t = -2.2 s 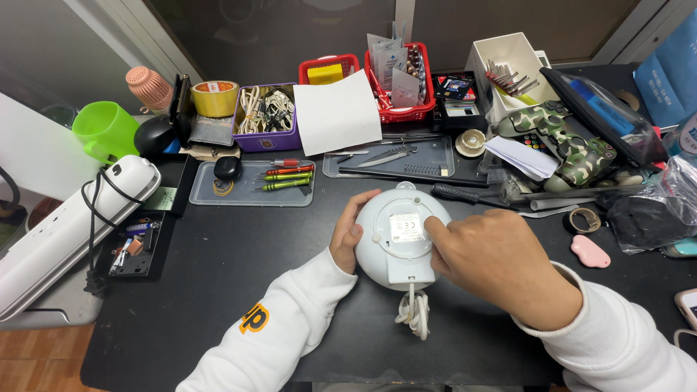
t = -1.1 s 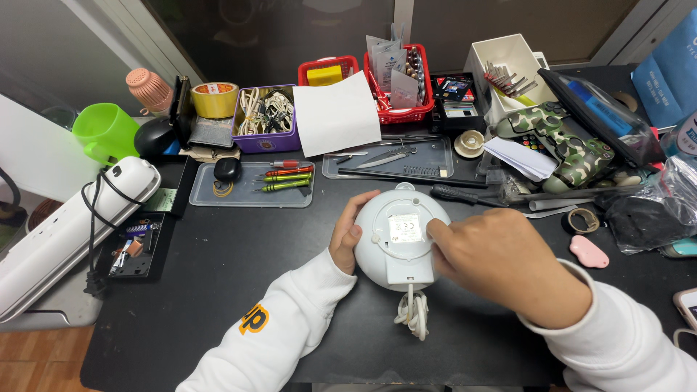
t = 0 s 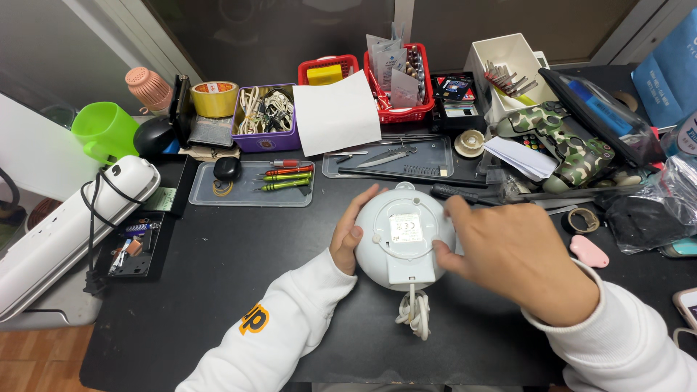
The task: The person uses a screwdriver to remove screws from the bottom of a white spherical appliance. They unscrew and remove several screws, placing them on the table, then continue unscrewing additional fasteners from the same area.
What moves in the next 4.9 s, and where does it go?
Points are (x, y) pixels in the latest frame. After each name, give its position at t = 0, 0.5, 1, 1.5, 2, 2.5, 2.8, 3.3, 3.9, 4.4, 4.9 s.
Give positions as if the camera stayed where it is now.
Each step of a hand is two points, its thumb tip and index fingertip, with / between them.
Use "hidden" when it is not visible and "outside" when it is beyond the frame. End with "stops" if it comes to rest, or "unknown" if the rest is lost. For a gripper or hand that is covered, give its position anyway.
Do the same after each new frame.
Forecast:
right hand: (440, 240)/(465, 217) (447, 237)/(466, 235) (445, 232)/(458, 223) (448, 234)/(454, 217) (451, 235)/(461, 230) (452, 232)/(453, 219) (453, 234)/(454, 219) (454, 230)/(453, 219) (452, 231)/(460, 228) (441, 237)/(462, 223) (445, 233)/(466, 232)

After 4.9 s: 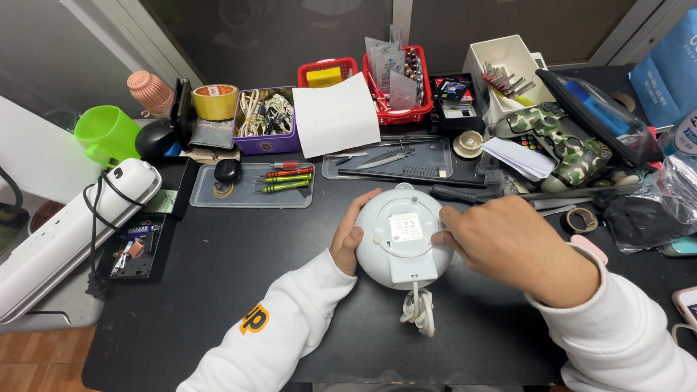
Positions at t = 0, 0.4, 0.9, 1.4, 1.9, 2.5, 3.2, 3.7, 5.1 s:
white spherical appliance with cord: (404, 238) (404, 237) (404, 237) (404, 238) (404, 239) (404, 239) (404, 239) (405, 239) (409, 258)
left hand: (356, 228)/(378, 190) (356, 227)/(377, 190) (356, 227)/(378, 190) (356, 229)/(379, 190) (356, 228)/(379, 190) (356, 229)/(378, 190) (356, 231)/(376, 191) (355, 231)/(377, 191) (380, 288)/(383, 220)
right hand: (443, 233)/(464, 232) (450, 228)/(460, 230) (457, 226)/(460, 229) (445, 224)/(462, 221) (437, 235)/(441, 227) (426, 224)/(442, 228) (430, 202)/(430, 214) (438, 191)/(413, 195) (408, 279)/(429, 275)

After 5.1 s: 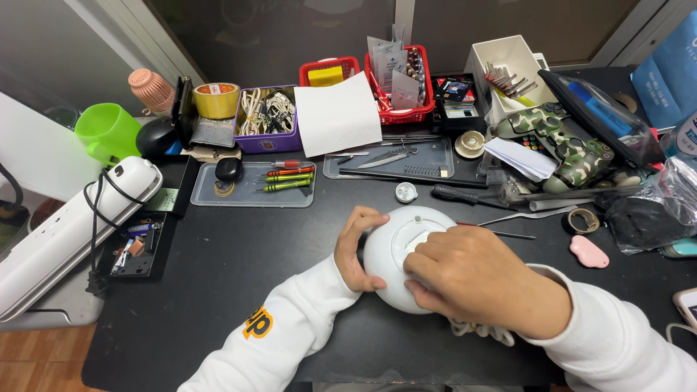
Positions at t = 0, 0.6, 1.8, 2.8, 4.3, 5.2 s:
white spherical appliance with cord: (411, 258) (411, 259) (407, 237) stops
left hand: (382, 288)/(385, 219) (364, 274)/(383, 228) (373, 256)/(376, 197) stops
right hand: (410, 279)/(431, 275) (422, 284)/(441, 290) (443, 253)/(455, 247) (443, 246)/(459, 247) (441, 240)/(451, 251) (448, 257)/(450, 246)

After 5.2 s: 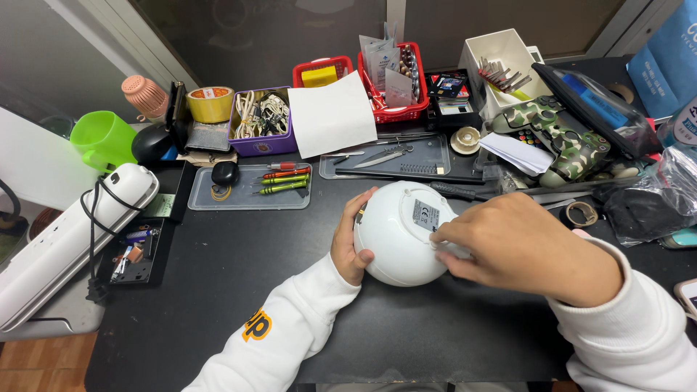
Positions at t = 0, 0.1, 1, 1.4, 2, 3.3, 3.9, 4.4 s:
left hand: (370, 252)/(369, 195) (369, 253)/(370, 194) (369, 252)/(371, 194) (369, 250)/(370, 194) (366, 245)/(366, 191) (366, 253)/(368, 193) (363, 247)/(369, 189) (346, 235)/(361, 187)
right hand: (445, 255)/(446, 244) (440, 252)/(453, 248) (442, 246)/(460, 242) (439, 245)/(455, 241) (435, 240)/(437, 227) (443, 246)/(438, 243) (444, 195)/(429, 192) (449, 160)/(443, 167)

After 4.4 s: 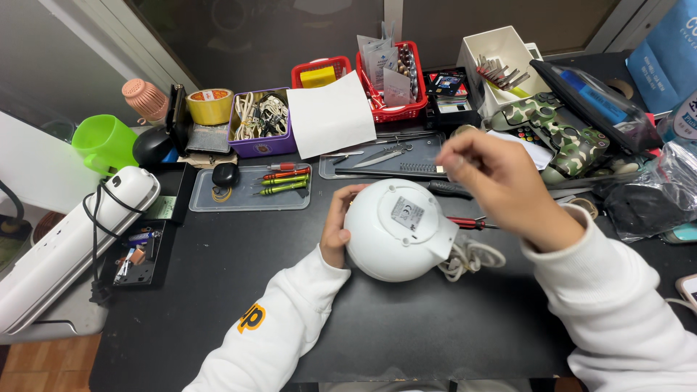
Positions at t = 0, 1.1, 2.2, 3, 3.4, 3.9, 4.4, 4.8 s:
small white rubber screw caps: hidden hidden (446, 144) (439, 142) (430, 151) (418, 162) stops
left hand: (345, 234)/(360, 186) (335, 210)/(357, 189) stops
right hand: (446, 158)/(440, 165) (441, 140)/(438, 125) (446, 150)/(438, 128) (435, 146)/(431, 129) (429, 158)/(415, 152) (432, 158)/(414, 143) (431, 152)/(414, 145) (426, 159)/(414, 153)

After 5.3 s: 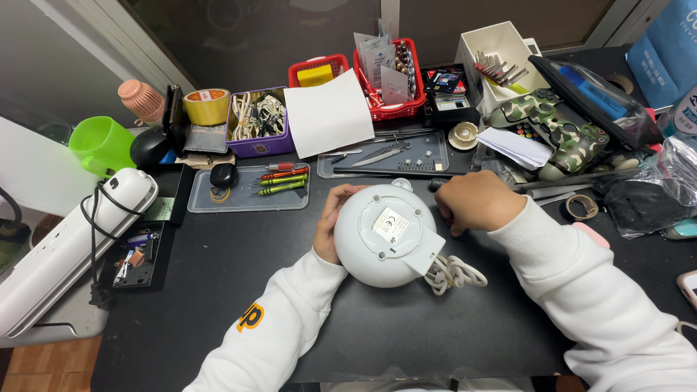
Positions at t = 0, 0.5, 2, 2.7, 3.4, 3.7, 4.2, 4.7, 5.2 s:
red-handled screwdriver: hidden hidden hidden hidden (479, 216) (518, 209) (599, 195) stops
left hand: (333, 211)/(357, 190) (334, 218)/(368, 185) (346, 222)/(376, 195) stops
right hand: (456, 230)/(452, 216) (455, 210)/(445, 203) (444, 225)/(432, 211) (442, 219)/(446, 215) (473, 194)/(475, 189) (466, 198)/(470, 194) (461, 205)/(482, 204) (462, 202)/(461, 173) (460, 206)/(456, 180)

